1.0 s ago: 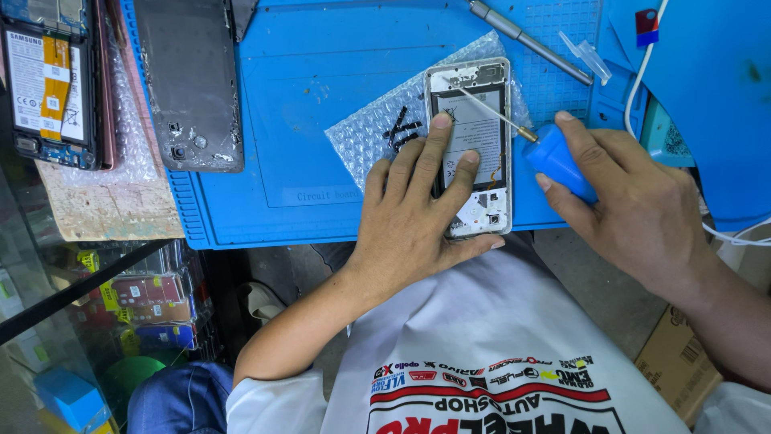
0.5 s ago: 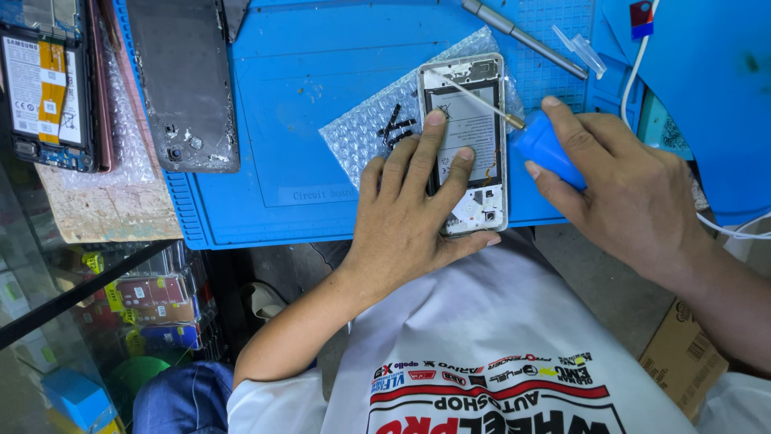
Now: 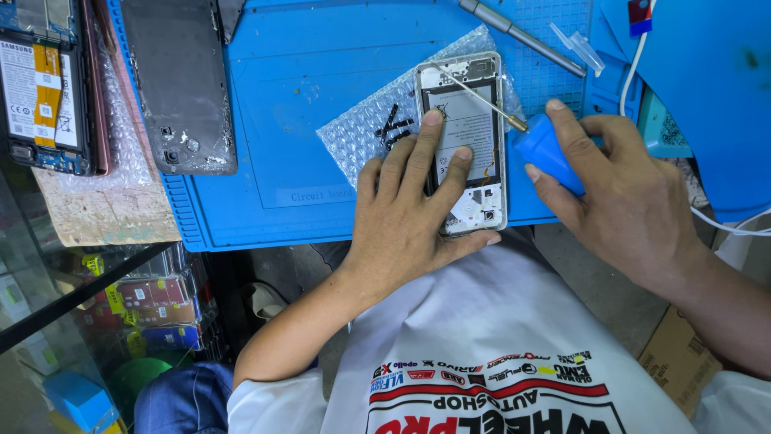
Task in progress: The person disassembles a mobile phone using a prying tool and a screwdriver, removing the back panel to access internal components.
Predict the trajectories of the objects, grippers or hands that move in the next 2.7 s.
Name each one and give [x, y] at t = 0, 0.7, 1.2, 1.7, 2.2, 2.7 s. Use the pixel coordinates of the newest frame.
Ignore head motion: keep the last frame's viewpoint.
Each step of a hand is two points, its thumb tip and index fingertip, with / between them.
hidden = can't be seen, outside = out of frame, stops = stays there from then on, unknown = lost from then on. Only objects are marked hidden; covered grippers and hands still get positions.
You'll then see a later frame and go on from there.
white opened phone: [460, 145] [460, 145] [460, 145] [460, 145] [467, 147] [461, 123]
blue needle-tip squeeze bottle: [551, 153] [572, 152] [570, 151] [580, 146] [598, 187] [610, 184]
left hand: [496, 239]/[463, 152] [496, 235]/[464, 151] [496, 237]/[465, 151] [498, 241]/[462, 152] [458, 69]/[456, 46] [369, 107]/[355, 118]
right hand: [535, 175]/[555, 106] [556, 173]/[578, 107] [554, 173]/[574, 109] [564, 167]/[593, 100] [579, 201]/[608, 143] [587, 203]/[617, 146]

